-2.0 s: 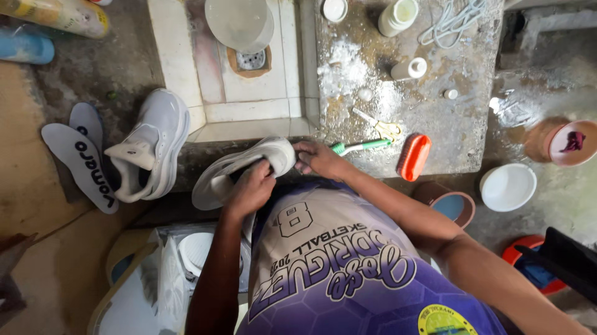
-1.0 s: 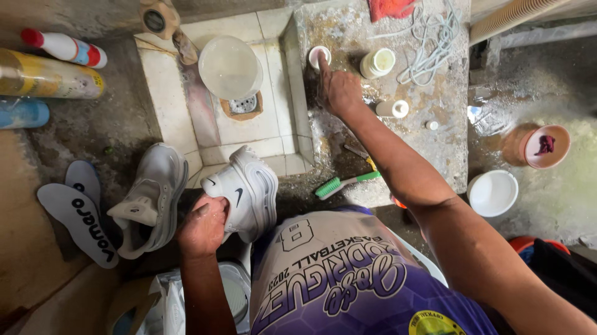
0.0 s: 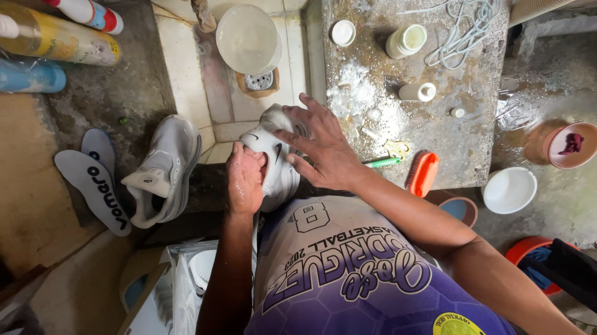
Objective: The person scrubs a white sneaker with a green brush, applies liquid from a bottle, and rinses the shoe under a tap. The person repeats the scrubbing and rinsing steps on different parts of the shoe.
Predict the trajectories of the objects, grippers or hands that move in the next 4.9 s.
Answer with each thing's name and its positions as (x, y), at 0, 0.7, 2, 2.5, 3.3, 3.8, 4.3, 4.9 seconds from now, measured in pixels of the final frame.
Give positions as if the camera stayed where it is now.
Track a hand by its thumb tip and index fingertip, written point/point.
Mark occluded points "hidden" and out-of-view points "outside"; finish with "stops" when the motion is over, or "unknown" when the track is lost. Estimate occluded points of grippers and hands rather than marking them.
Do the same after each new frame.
white sneaker with dark swoosh: (274, 156) (272, 154) (263, 163) (248, 174) (262, 174) (272, 177) stops
green and white scrub brush: (375, 164) (375, 164) (350, 166) (334, 156) (296, 132) (305, 150) (303, 147) (295, 153)
left hand: (231, 143)/(255, 148) (231, 156)/(259, 139) (221, 155)/(239, 169) (234, 154)/(243, 173) (267, 136)/(253, 162) (281, 138)/(263, 163) (278, 138)/(265, 164) (278, 139)/(268, 165)
right hand: (287, 158)/(273, 134) (280, 163)/(268, 135) (357, 165)/(350, 157) unknown

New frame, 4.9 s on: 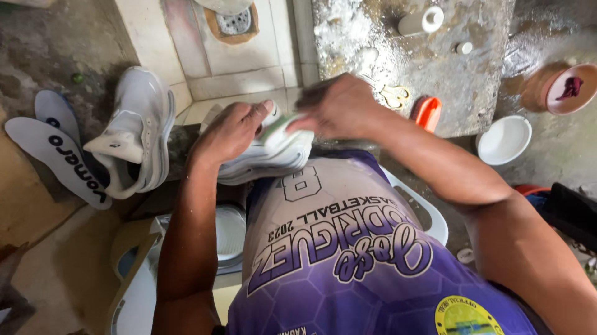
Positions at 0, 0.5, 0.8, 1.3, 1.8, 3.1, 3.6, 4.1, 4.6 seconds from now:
white sneaker with dark swoosh: (261, 146) (258, 145) (258, 145) (255, 133) (258, 123) (256, 128) (252, 119) (254, 109) (256, 110)
green and white scrub brush: (291, 127) (294, 118) (305, 111) (338, 98) (336, 106) (300, 99) (344, 102) (315, 129) (315, 129)
left hand: (270, 106)/(260, 135) (266, 105)/(251, 133) (266, 107)/(247, 138) (259, 99)/(240, 127) (270, 90)/(244, 116) (279, 84)/(251, 108) (268, 80)/(236, 105) (267, 75)/(241, 101) (260, 76)/(236, 100)
right hand: (295, 140)/(304, 122) (297, 124)/(305, 105) (300, 122)/(308, 103) (346, 95)/(356, 91) (339, 104)/(351, 105) (301, 116)/(313, 102) (342, 110)/(352, 101) (341, 94)/(350, 57) outside

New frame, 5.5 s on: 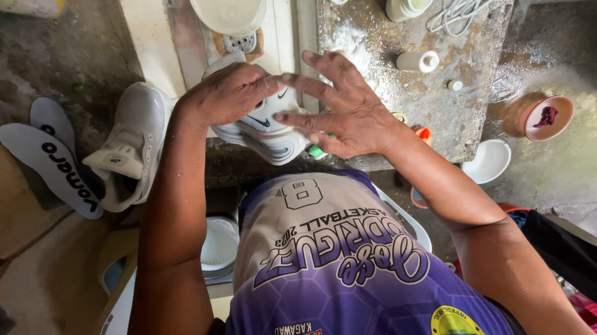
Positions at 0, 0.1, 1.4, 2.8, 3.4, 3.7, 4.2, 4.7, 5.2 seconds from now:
white sneaker with dark swoosh: (264, 117) (263, 117) (267, 135) (266, 136) (268, 136) (265, 132) (247, 154) (252, 144) (264, 156)
green and white scrub brush: (321, 150) (321, 150) (321, 150) (321, 150) (321, 150) (329, 146) (281, 62) (261, 25) (300, 139)
left hand: (282, 82)/(251, 106) (284, 82)/(254, 106) (288, 98)/(260, 118) (286, 109)/(271, 122) (288, 105)/(262, 122) (274, 100)/(243, 124) (245, 119)/(232, 146) (255, 110)/(233, 139) (288, 111)/(260, 139)
right hand: (313, 137)/(285, 121) (310, 138)/(282, 122) (310, 146)/(285, 135) (310, 150)/(282, 139) (316, 140)/(293, 123) (338, 154)/(333, 131) (294, 66)/(282, 40) (281, 16)/(291, 17) (300, 143)/(310, 132)

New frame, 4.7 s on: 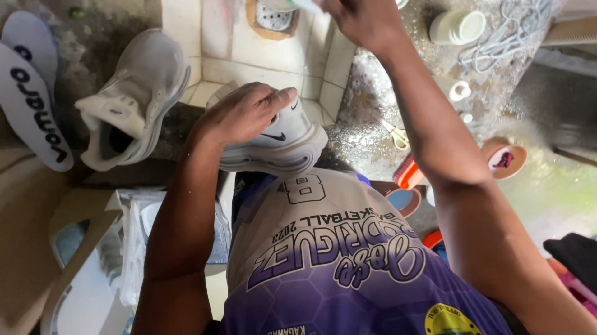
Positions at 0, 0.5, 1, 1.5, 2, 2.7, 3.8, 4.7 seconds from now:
white sneaker with dark swoosh: (275, 130) (284, 144) (285, 141) (281, 129) (288, 86) (277, 91) (268, 87) (280, 87)
green and white scrub brush: (312, 5) (334, 134) (344, 136) (371, 113) (374, 123) (332, 109) (352, 102) (391, 84)
left hand: (287, 94)/(253, 121) (318, 101)/(281, 126) (319, 97)/(281, 120) (312, 100)/(272, 115) (316, 66)/(291, 76) (311, 64)/(278, 81) (304, 52)/(273, 72) (314, 53)/(278, 72)
right hand: outside/(334, 3) (326, 137)/(334, 127) (337, 138)/(347, 120) (358, 110)/(365, 107) (370, 112)/(363, 126) (319, 99)/(338, 93) (318, 92)/(339, 82) (371, 78)/(382, 76)

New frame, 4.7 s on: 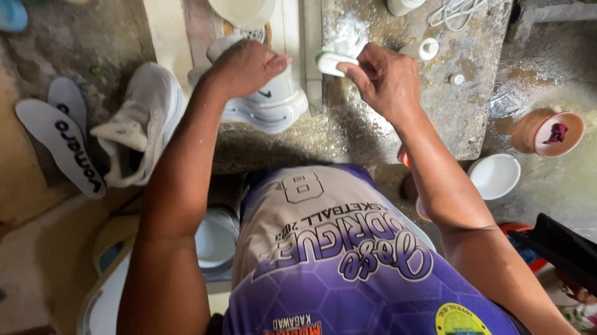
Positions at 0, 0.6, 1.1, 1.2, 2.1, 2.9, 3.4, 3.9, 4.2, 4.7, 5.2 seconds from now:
white sneaker with dark swoosh: (261, 93) (269, 84) (286, 69) (286, 68) (270, 82) (262, 84) (265, 80) (256, 80) (261, 79) (258, 86) (259, 88)
green and white scrub brush: (342, 64) (345, 74) (355, 87) (355, 90) (326, 133) (320, 132) (320, 124) (320, 124) (320, 124) (320, 124) hidden
left hand: (288, 57)/(258, 80) (286, 51)/(254, 69) (279, 86)/(289, 53) (275, 92)/(287, 58) (278, 61)/(276, 64) (276, 59)/(277, 64) (275, 62)/(281, 61) (263, 52)/(260, 68) (269, 48)/(265, 66) (277, 47)/(277, 63) (278, 44)/(273, 67)
right hand: (339, 70)/(354, 67) (344, 76)/(341, 90) (335, 87)/(333, 80) (335, 86)/(333, 80) (340, 89)/(321, 99) (345, 128)/(343, 107) (346, 115)/(350, 84) (357, 14)/outside (316, 80)/(300, 60) (293, 102)/(280, 89) (293, 107)/(279, 93)

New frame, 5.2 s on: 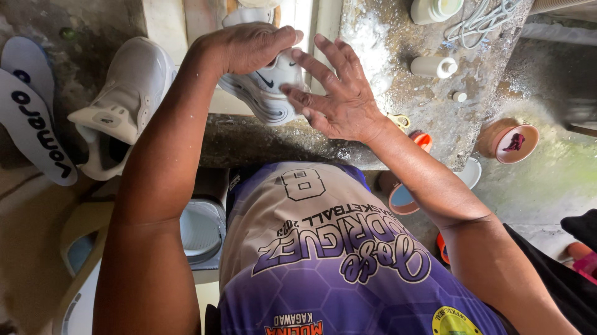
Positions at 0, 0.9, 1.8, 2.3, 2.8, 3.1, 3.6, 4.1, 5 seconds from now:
white sneaker with dark swoosh: (263, 79) (264, 83) (270, 86) (259, 101) (259, 95) (272, 90) (280, 87) (270, 96) (272, 72)
green and white scrub brush: hidden hidden (343, 128) (335, 117) (324, 101) (314, 87) (364, 84) (341, 100) (368, 112)
left hand: (293, 35)/(277, 56) (296, 37)/(275, 64) (276, 49)/(267, 72) (253, 79)/(262, 77) (270, 61)/(256, 83) (298, 63)/(279, 78) (308, 54)/(278, 73) (300, 57)/(280, 75) (296, 48)/(268, 63)
right hand: (305, 108)/(287, 89) (306, 111)/(289, 96) (347, 134)/(347, 111) unknown

